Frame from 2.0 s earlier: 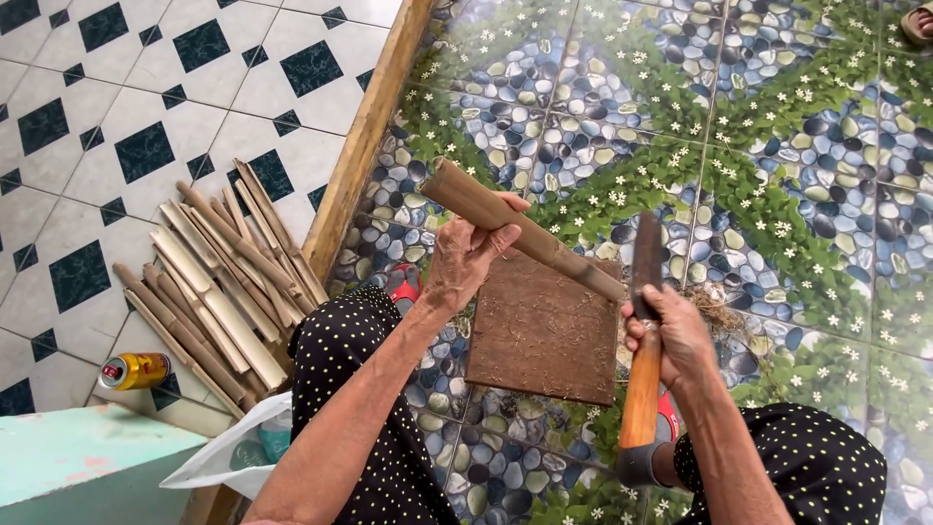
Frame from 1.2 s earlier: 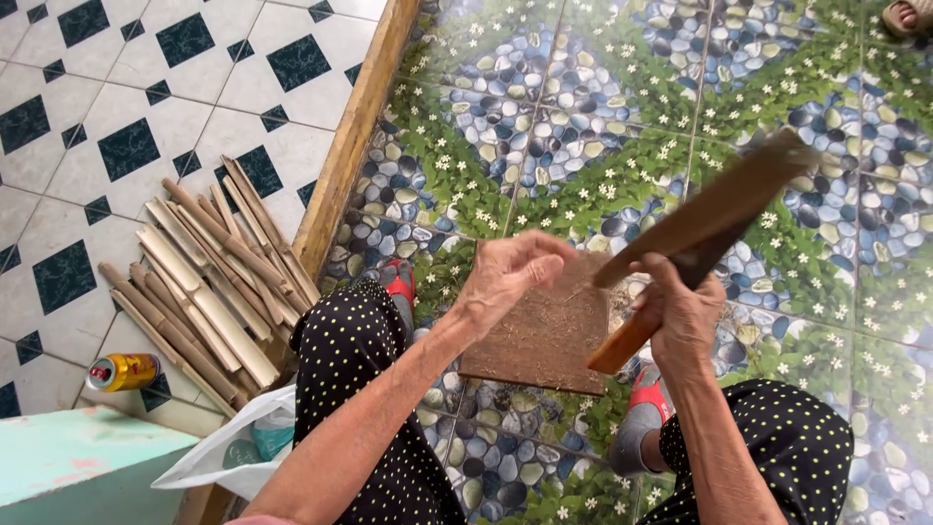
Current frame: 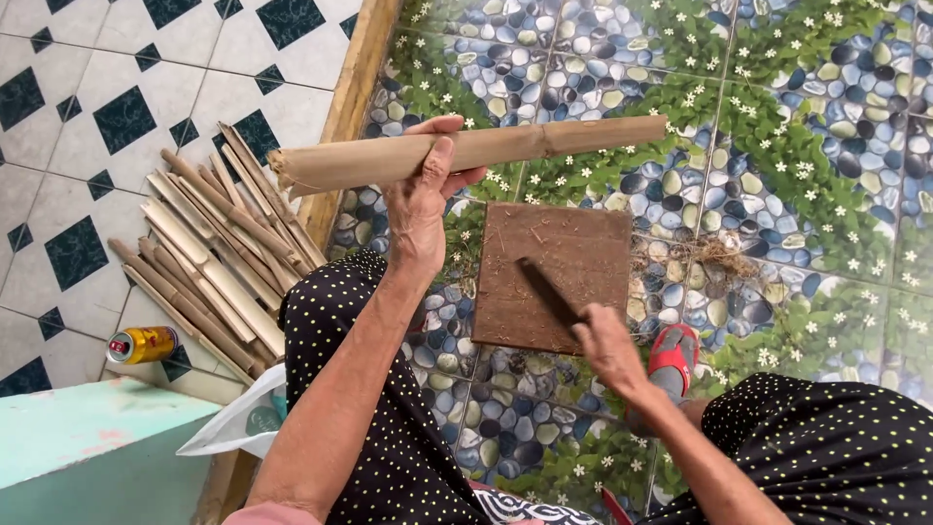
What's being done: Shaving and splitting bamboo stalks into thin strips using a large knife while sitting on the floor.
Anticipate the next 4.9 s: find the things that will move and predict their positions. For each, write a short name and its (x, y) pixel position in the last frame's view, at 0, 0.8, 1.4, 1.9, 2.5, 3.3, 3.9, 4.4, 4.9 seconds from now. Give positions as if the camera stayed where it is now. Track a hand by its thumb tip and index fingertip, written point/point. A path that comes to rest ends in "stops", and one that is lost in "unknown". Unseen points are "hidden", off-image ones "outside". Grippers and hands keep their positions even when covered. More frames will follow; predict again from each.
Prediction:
long split bamboo stalk: (474, 149) (473, 172) (506, 194) (519, 203) (514, 200) (509, 192) (509, 195) (522, 200) (513, 193)
large knife with orange wooden handle: (571, 319) (671, 293) (630, 296) (614, 298) (664, 269) (630, 277) (609, 282) (595, 287) (696, 251)
left hand: (448, 138)/(453, 118) (491, 163)/(494, 149) (520, 202)/(529, 187) (526, 209)/(537, 198) (524, 199)/(533, 181) (525, 196)/(531, 181) (536, 203)/(540, 189) (535, 204)/(541, 188) (524, 205)/(524, 168)
right hand: (574, 329)/(578, 321) (675, 285)/(679, 277) (629, 266)/(626, 272) (609, 265)/(613, 272) (673, 235)/(669, 243) (630, 247)/(627, 252) (606, 246)/(593, 260) (585, 253)/(571, 273) (706, 218)/(688, 215)

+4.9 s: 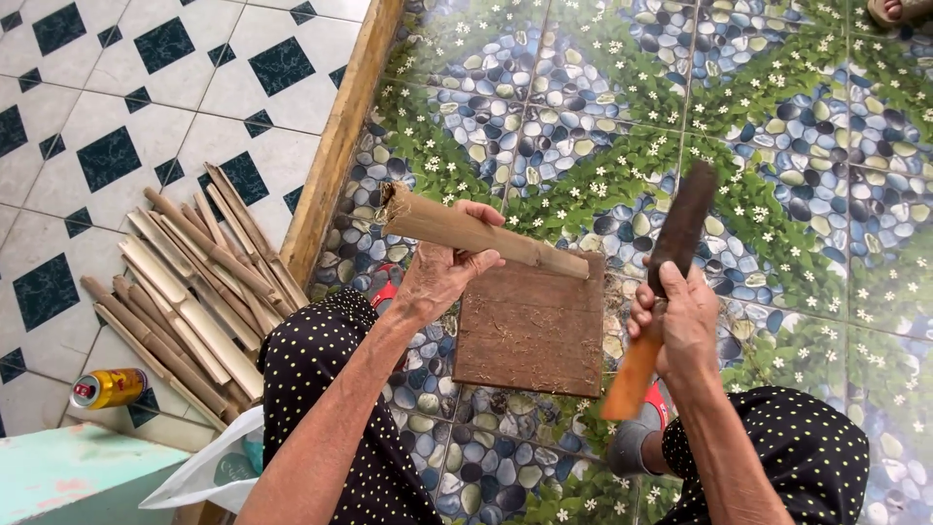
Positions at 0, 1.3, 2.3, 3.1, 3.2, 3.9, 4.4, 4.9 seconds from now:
long split bamboo stalk: (488, 239) (495, 236) (479, 240) (477, 241) (473, 240) (477, 238) (468, 227) (464, 217)
large knife with orange wooden handle: (660, 292) (623, 303) (584, 331) (570, 328) (572, 328) (556, 330) (563, 331) (654, 301)
left hand: (499, 250)/(498, 216) (511, 247)/(495, 226) (497, 249)/(483, 229) (494, 247)/(480, 231) (494, 244)/(478, 228) (495, 241)/(479, 227) (486, 229)/(468, 219) (441, 206)/(430, 194)
right hand: (667, 262)/(651, 259) (624, 279)/(615, 280) (582, 302)/(572, 312) (569, 292)/(561, 307) (574, 293)/(567, 306) (554, 293)/(549, 309) (562, 296)/(551, 311) (650, 272)/(655, 265)

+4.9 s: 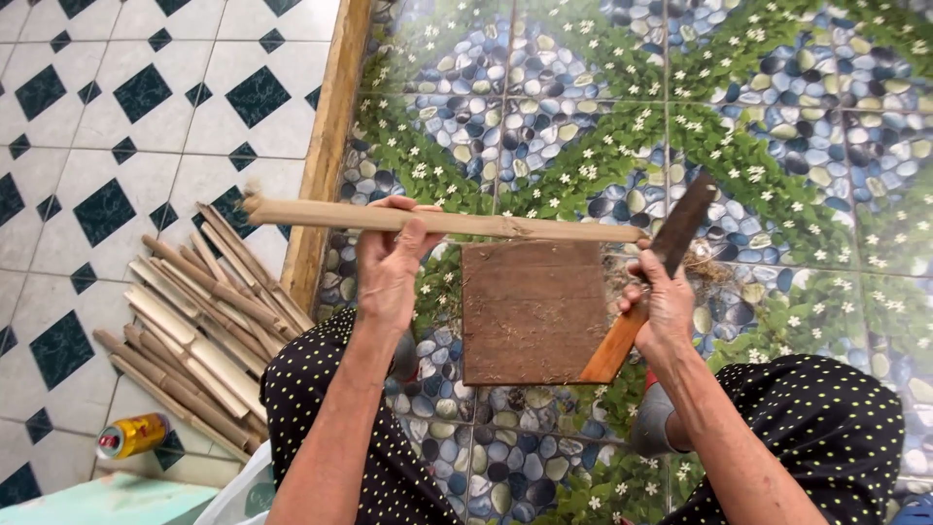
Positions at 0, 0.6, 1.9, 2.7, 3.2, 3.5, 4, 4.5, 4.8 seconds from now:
long split bamboo stalk: (446, 223) (470, 211) (463, 201) (461, 206) (405, 205) (432, 235) (454, 252) stops
large knife with orange wooden handle: (650, 280) (721, 263) (722, 257) (716, 254) (652, 280) (615, 310) (601, 326) (571, 329) (577, 327)
left hand: (418, 217)/(407, 205) (397, 200)/(392, 177) (453, 206)/(456, 170) (461, 206)/(470, 178) (472, 209)/(473, 190) (505, 245)/(501, 226) (520, 259)/(520, 241) stops
right hand: (642, 252)/(646, 243) (725, 230)/(710, 225) (716, 228)/(711, 228) (719, 224)/(704, 225) (651, 248)/(645, 253) (608, 278)/(602, 287) (592, 292)/(591, 300) (558, 291)/(547, 295) (562, 289)/(551, 297)

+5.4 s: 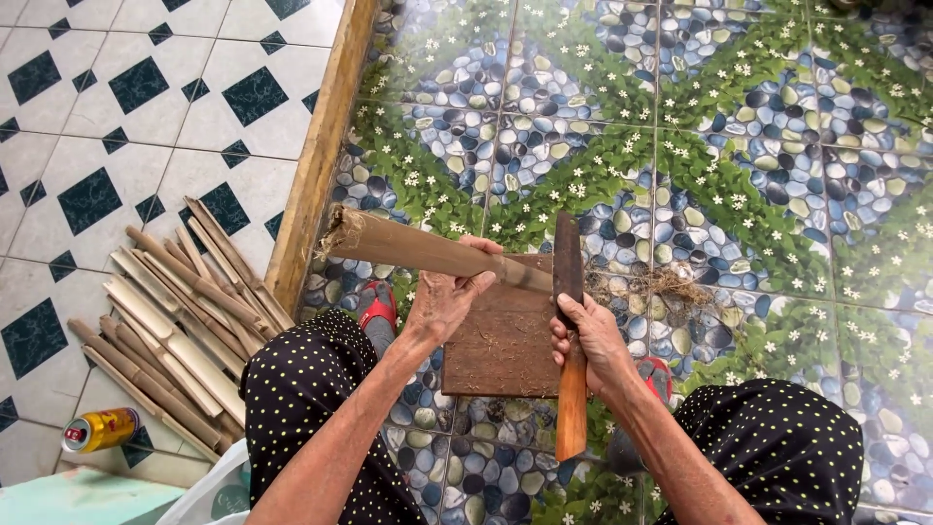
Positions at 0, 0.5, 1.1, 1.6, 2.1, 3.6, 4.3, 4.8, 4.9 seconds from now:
long split bamboo stalk: (449, 257) (444, 254) (426, 245) (418, 237) (470, 287) (436, 250) (435, 245) (428, 248) (446, 245)
large knife with orange wooden handle: (570, 332) (577, 329) (574, 347) (551, 325) (515, 258) (489, 259) (486, 254) (481, 248) (494, 241)
left hand: (497, 270)/(503, 246) (486, 269)/(484, 238) (463, 259)/(455, 235) (451, 233)/(446, 230) (512, 256)/(496, 249) (484, 256)/(466, 258) (483, 251)/(466, 254) (477, 249)/(461, 252) (492, 238)/(473, 237)
right hand: (560, 297)/(553, 300) (575, 296)/(569, 294) (568, 314)/(561, 322) (546, 302)/(540, 300) (512, 293)/(532, 245) (609, 391)/(645, 380) (610, 393)/(644, 382) (645, 335)/(635, 336) (649, 278)/(641, 269)

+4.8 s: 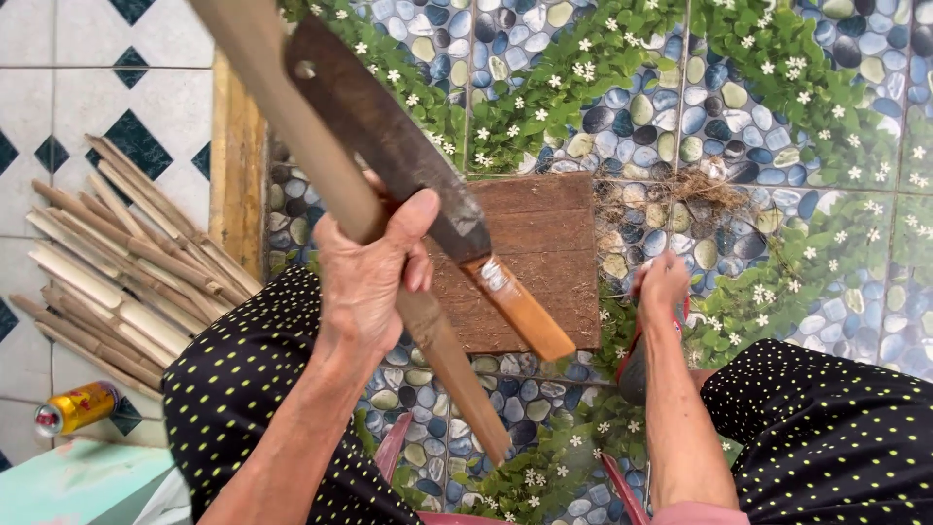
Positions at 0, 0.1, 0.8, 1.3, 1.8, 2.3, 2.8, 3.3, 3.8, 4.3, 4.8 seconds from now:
long split bamboo stalk: (357, 211) (384, 204) (312, 192) (357, 190) (366, 201) (350, 206) (353, 218) (353, 223) (359, 234) (365, 242) (368, 258)
large knife with orange wooden handle: (437, 201) (455, 191) (657, 167) (815, 153) (744, 177) (587, 255) (574, 268) (531, 294) (565, 278) (564, 285) (533, 320)
left hand: (432, 205)/(409, 211) (451, 187)/(424, 186) (323, 176)/(389, 152) (382, 167)/(432, 140) (416, 207)/(418, 170) (392, 212)/(388, 178) (389, 214)/(385, 184) (389, 216)/(385, 184) (395, 239)/(389, 205) (396, 251)/(406, 235) (400, 266)/(412, 246)
right hand: (665, 256)/(652, 257) (677, 195)/(667, 183) (633, 211)/(628, 181) (805, 163)/(821, 127) (722, 196)/(735, 180) (584, 235)/(585, 238) (565, 232)/(557, 249) (519, 252)/(515, 279) (560, 240)/(551, 260) (558, 246)/(549, 266) (520, 279)/(515, 314)

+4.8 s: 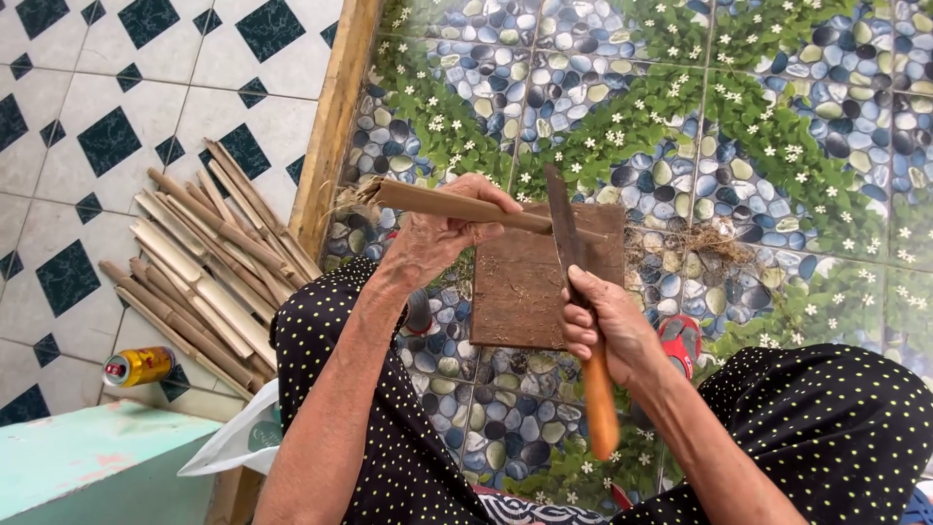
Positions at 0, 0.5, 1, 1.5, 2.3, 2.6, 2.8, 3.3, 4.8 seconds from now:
long split bamboo stalk: (484, 214) (483, 213) (464, 192) (469, 194) (470, 199) (472, 200) (465, 195) (480, 203) (482, 221)
large knife with orange wooden handle: (580, 299) (587, 310) (602, 310) (563, 313) (574, 322) (569, 333) (568, 324) (578, 308) (561, 302)
left hand: (504, 224)/(517, 208) (508, 223)/(521, 209) (495, 199)/(478, 191) (502, 199)/(478, 196) (511, 218)/(488, 206) (516, 217)/(490, 204) (509, 212)/(483, 203) (521, 215)/(495, 209) (496, 222)/(477, 213)
right hand: (573, 265)/(565, 294) (584, 268)/(574, 293) (600, 279)/(590, 298) (555, 271)/(546, 298) (570, 281)/(560, 300) (566, 288)/(554, 311) (563, 282)/(554, 305) (573, 266)/(563, 290) (557, 265)/(549, 297)

